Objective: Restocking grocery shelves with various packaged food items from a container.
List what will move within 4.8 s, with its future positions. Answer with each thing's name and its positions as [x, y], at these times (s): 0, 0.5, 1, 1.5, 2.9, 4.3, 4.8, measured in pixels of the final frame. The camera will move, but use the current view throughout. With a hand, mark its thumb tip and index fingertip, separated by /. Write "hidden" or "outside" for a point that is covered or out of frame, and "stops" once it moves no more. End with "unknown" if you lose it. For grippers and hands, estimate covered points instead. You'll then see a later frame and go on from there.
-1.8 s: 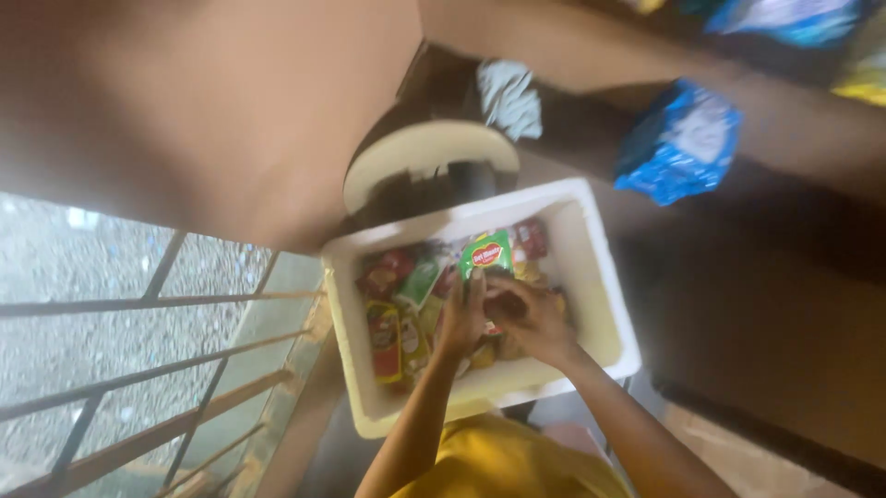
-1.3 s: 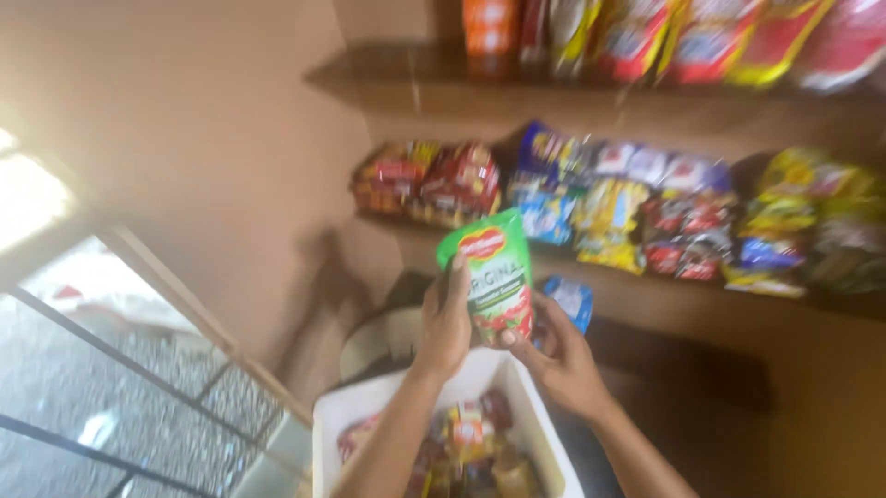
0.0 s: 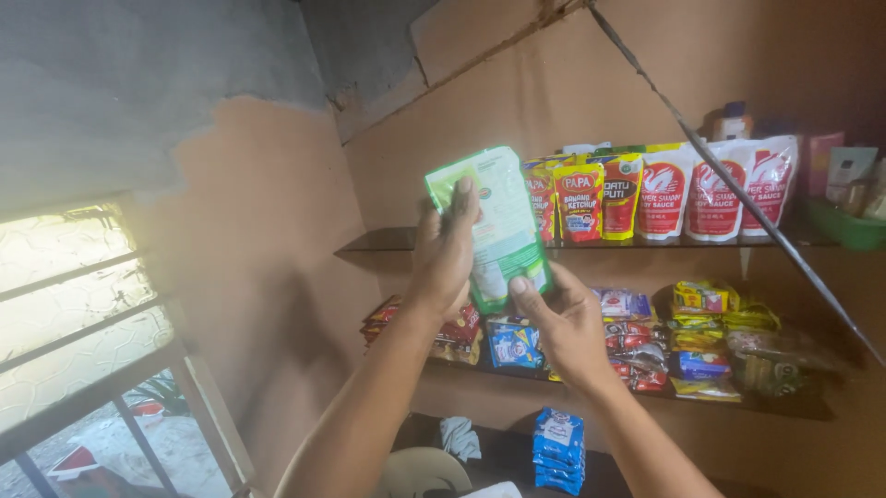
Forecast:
green Del Monte tomato sauce pouch: [491, 231] [469, 215] [461, 242] [459, 240] [480, 200] hidden hidden
left hand: [466, 188]/[481, 196] [439, 153]/[466, 141] [432, 175]/[458, 180] [437, 283]/[448, 273] [484, 231]/[470, 208] outside outside
right hand: [518, 285]/[511, 268] [483, 321]/[495, 257] [481, 338]/[491, 268] [461, 202]/[473, 193] [497, 199]/[503, 179] outside outside

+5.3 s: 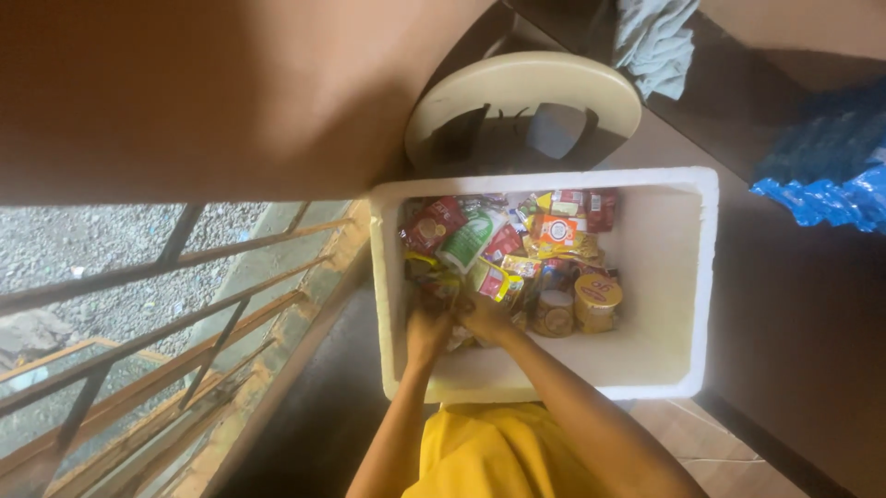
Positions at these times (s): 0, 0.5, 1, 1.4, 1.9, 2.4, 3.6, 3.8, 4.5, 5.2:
red and yellow Datu Puti pouch: [426, 284] [430, 319] [753, 457] hidden hidden hidden hidden hidden hidden hidden
left hand: [455, 300]/[431, 280] [452, 316]/[441, 298] [600, 302]/[541, 212] unknown
right hand: [452, 309]/[458, 290] [453, 332]/[449, 304] [590, 319]/[590, 287] unknown

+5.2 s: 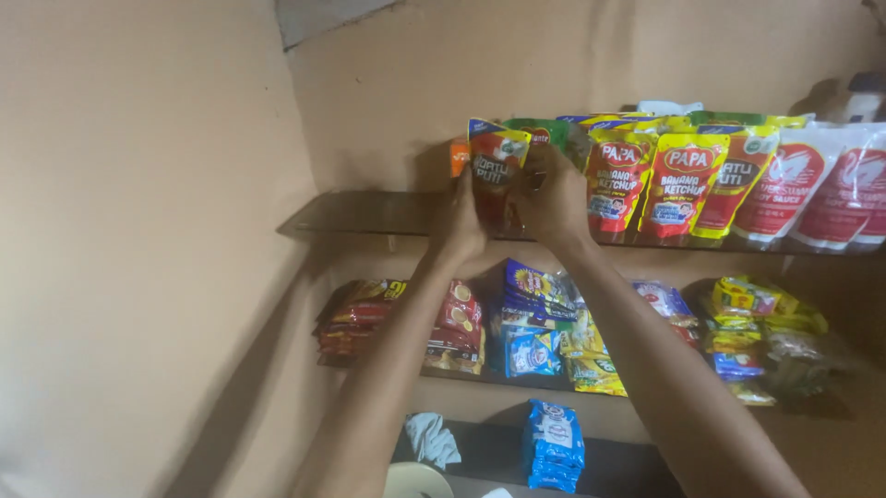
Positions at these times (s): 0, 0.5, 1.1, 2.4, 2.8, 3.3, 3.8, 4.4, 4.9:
red and yellow Datu Puti pouch: [494, 173] [498, 169] hidden hidden hidden hidden hidden hidden [479, 150]
clear and yellow patis pouch: hidden hidden hidden outside outside outside [833, 311] outside outside
left hand: [483, 215]/[468, 158] [485, 200]/[480, 166] [429, 406]/[423, 387] outside outside [436, 473]/[440, 464] outside/[821, 214] outside outside
right hand: [515, 178]/[528, 160] [514, 209]/[509, 187] [475, 429]/[461, 414] outside outside outside [830, 456]/[758, 373] outside outside

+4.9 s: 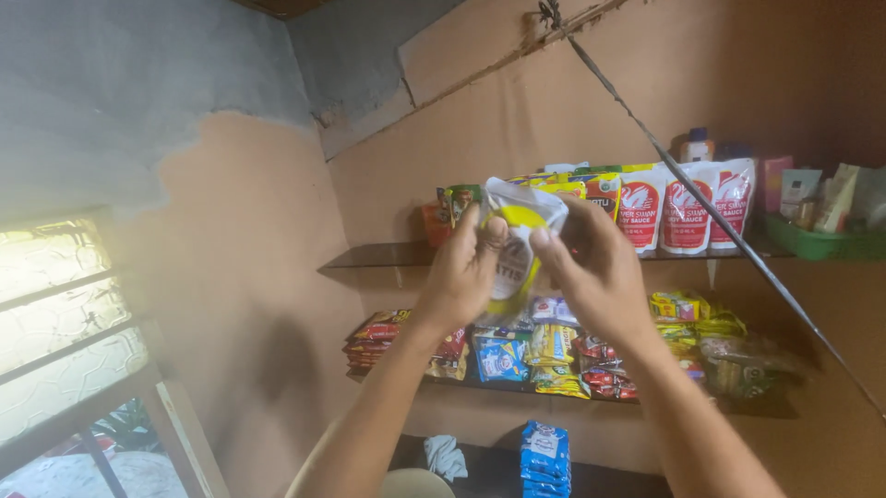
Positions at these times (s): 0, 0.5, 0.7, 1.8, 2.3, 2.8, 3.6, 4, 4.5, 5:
clear and yellow patis pouch: [514, 252] [504, 229] [500, 230] [425, 288] [436, 237] [448, 235] [447, 244] hidden hidden hidden
left hand: [502, 224]/[507, 213] [513, 278]/[493, 238] [512, 280]/[466, 223] [433, 318]/[405, 281] [434, 256]/[418, 233] [437, 261]/[436, 240] [443, 265]/[444, 257] [408, 415]/[411, 407] outside outside
right hand: [537, 237]/[548, 204] [532, 196]/[542, 189] [523, 205]/[531, 186] [434, 317]/[446, 309] [446, 263]/[447, 249] [445, 260]/[444, 255] [449, 265]/[445, 258] [435, 429]/[429, 420] outside outside

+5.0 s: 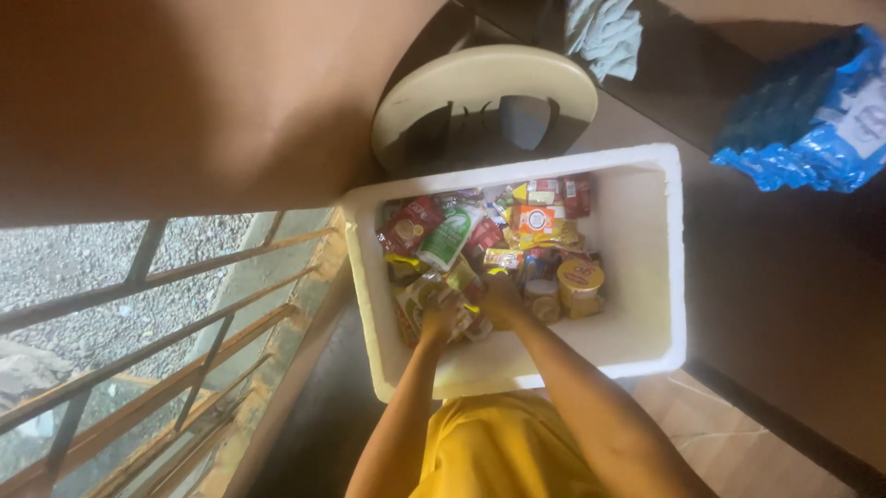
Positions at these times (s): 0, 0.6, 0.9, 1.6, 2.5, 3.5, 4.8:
red and yellow Datu Puti pouch: [467, 281] [546, 273] outside hidden hidden hidden hidden
left hand: [460, 295]/[458, 297] [530, 233]/[545, 217] unknown
right hand: [464, 292]/[477, 291] [578, 325]/[608, 278] outside unknown

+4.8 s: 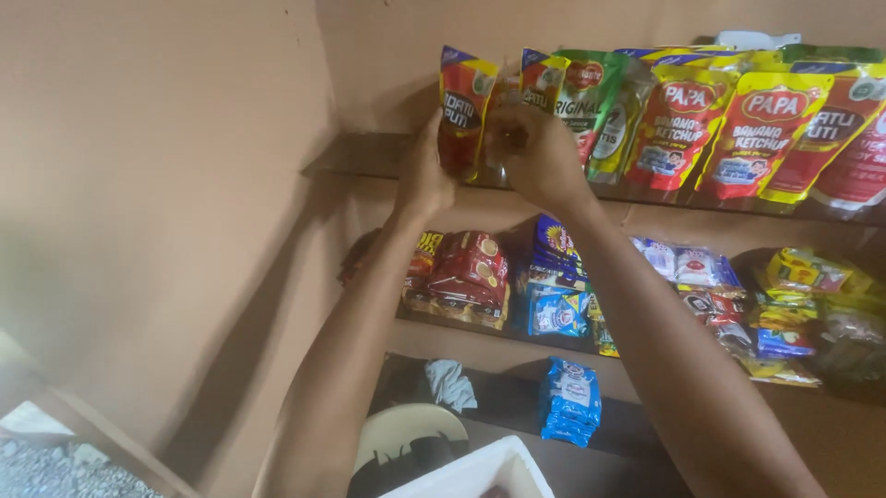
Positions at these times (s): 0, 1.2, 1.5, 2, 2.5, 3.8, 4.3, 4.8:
red and yellow Datu Puti pouch: [464, 113] hidden hidden hidden hidden outside stops
left hand: [459, 163]/[439, 102] [415, 419]/[411, 405] outside outside outside unknown
right hand: [498, 146]/[491, 119] [451, 413]/[444, 407] outside outside outside unknown

